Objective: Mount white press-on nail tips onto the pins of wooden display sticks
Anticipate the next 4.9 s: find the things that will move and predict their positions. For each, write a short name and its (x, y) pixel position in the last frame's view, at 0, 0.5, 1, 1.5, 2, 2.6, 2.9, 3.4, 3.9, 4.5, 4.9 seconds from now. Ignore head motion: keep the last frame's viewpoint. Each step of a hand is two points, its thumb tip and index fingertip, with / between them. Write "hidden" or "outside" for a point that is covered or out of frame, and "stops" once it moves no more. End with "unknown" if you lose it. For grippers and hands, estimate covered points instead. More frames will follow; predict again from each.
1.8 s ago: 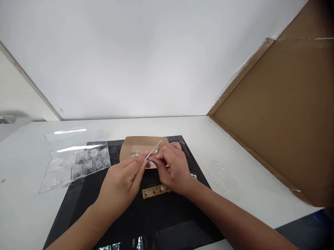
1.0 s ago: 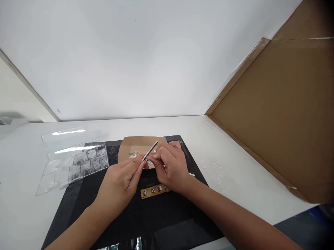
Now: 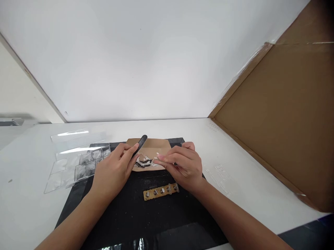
translucent press-on nail tip: (153, 161) (154, 162) (155, 159) (154, 161) (153, 165) (157, 173) (157, 175) (157, 182) (148, 192) stops
left hand: (136, 155)/(137, 145) (135, 155)/(143, 151) (146, 162)/(148, 163) (149, 163)/(157, 160) (150, 163)/(149, 159) (157, 171)/(151, 166) (157, 174)/(149, 167) (154, 179)/(155, 174) (137, 168)/(141, 164) (139, 171)/(145, 167) (139, 174)/(147, 169)
right hand: (155, 158)/(161, 161) (155, 159)/(157, 159) (157, 156)/(158, 157) (159, 159)/(159, 163) (156, 164)/(157, 165) (154, 170)/(158, 168) (152, 179)/(156, 171) (151, 198)/(161, 184) (144, 210)/(152, 192) (142, 205)/(149, 189) (143, 205)/(150, 189)

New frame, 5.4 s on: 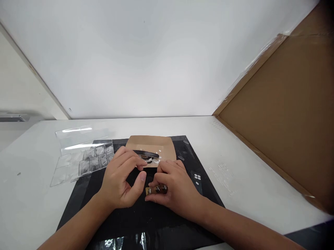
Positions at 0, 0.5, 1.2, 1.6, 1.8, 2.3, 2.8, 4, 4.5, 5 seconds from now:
black nail file: (138, 152) (138, 152) (137, 152) (136, 153) (136, 152) (137, 153) (137, 153) (149, 154) (147, 153) (141, 154)
wooden display stick with pins: (162, 190) (163, 190) (148, 192) (147, 192) (147, 192) (147, 193) (147, 188) (165, 193) stops
left hand: (142, 171)/(149, 166) (142, 170)/(149, 165) (141, 170)/(147, 167) (140, 168)/(146, 166) (140, 168)/(147, 165) (140, 167)/(147, 164) (140, 168)/(146, 167) (139, 164)/(151, 147) (141, 162)/(148, 148) (139, 158)/(143, 148)
right hand: (146, 200)/(153, 187) (148, 204)/(153, 185) (149, 196)/(155, 196) (149, 190)/(159, 197) (150, 190)/(159, 197) (150, 191)/(158, 196) (151, 196)/(153, 193) (168, 192)/(156, 174) (167, 194)/(161, 181) (161, 176)/(161, 177)

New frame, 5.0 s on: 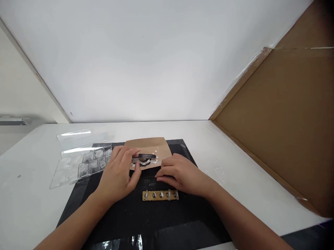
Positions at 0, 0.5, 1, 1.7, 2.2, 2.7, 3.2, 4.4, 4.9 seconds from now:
black nail file: (139, 156) (136, 156) (134, 160) (131, 160) (130, 160) (131, 158) (131, 159) (132, 158) (144, 164)
translucent press-on nail tip: hidden hidden hidden hidden (163, 180) (165, 172) (164, 172) (166, 156) (167, 153)
left hand: (137, 161)/(141, 151) (134, 158)/(136, 149) (134, 158)/(137, 151) (132, 157)/(134, 150) (131, 157)/(132, 149) (131, 157)/(134, 151) (130, 157)/(133, 150) (132, 160)/(132, 158) (136, 168)/(145, 169)
right hand: (158, 178)/(158, 180) (154, 184)/(155, 184) (158, 180)/(157, 183) (155, 184)/(148, 187) (168, 179)/(165, 182) (170, 172)/(166, 175) (172, 173)/(165, 173) (173, 156)/(164, 156) (173, 152)/(167, 155)

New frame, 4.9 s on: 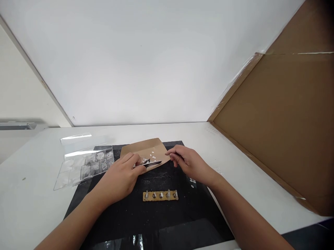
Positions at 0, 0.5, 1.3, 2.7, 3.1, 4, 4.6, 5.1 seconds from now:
black nail file: (144, 165) (142, 163) (145, 161) (142, 162) (142, 162) (147, 158) stops
translucent press-on nail tip: (166, 154) (170, 155) (160, 153) (152, 157) (151, 158) (153, 152) stops
left hand: (136, 169)/(145, 170) (133, 168)/(149, 153) (146, 165)/(149, 164) (145, 162)/(150, 174) (145, 162)/(146, 177) (144, 165)/(148, 161) (143, 167)/(149, 159) (142, 167)/(149, 158)
right hand: (172, 153)/(166, 156) (172, 155)/(172, 160) (162, 155)/(163, 159) (155, 155)/(159, 162) stops

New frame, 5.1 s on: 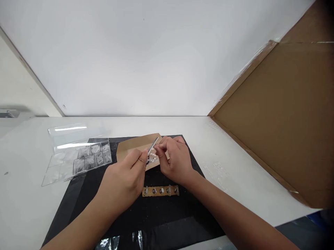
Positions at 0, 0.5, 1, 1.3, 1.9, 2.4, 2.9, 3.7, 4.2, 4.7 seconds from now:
black nail file: (148, 153) (147, 154) (147, 158) (147, 156) (146, 157) (132, 149) (134, 146) (144, 150) (134, 152) (138, 151)
translucent press-on nail tip: (155, 147) (154, 148) (156, 147) (159, 148) (154, 153) (165, 143) (173, 143) hidden hidden hidden
left hand: (142, 163)/(150, 153) (144, 162)/(150, 154) (149, 160)/(149, 179) (148, 160)/(152, 174) (148, 159)/(151, 174) (133, 152)/(139, 137) (131, 150)/(135, 144) (138, 157)/(146, 151) (142, 159)/(140, 161) (133, 154)/(143, 142)
right hand: (156, 148)/(161, 156) (155, 149)/(160, 157) (159, 146)/(163, 155) (161, 147)/(166, 156) (158, 150)/(163, 159) (166, 143)/(168, 148) (175, 143)/(175, 145) (178, 147)/(183, 151) (174, 157)/(182, 156) (155, 204)/(160, 188)

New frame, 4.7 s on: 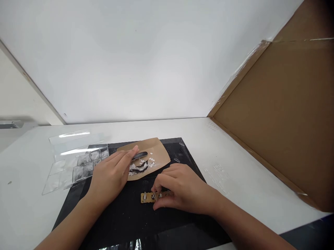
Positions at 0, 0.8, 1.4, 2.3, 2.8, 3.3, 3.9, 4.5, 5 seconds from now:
black nail file: (136, 156) (133, 158) (133, 158) (125, 167) stops
left hand: (130, 159)/(140, 147) (130, 164)/(134, 138) (139, 165)/(144, 161) (161, 205)/(165, 189) (162, 199)/(165, 190) (162, 199)/(164, 191) (162, 198)/(164, 191) (161, 197)/(163, 194) (160, 197)/(163, 195)
right hand: (153, 210)/(158, 193) (150, 206)/(161, 196) (168, 175)/(165, 179) (174, 157)/(167, 162) (167, 158)/(165, 159) (164, 156)/(159, 156) (162, 158)/(154, 158) (160, 170)/(158, 169) (170, 158)/(162, 165)

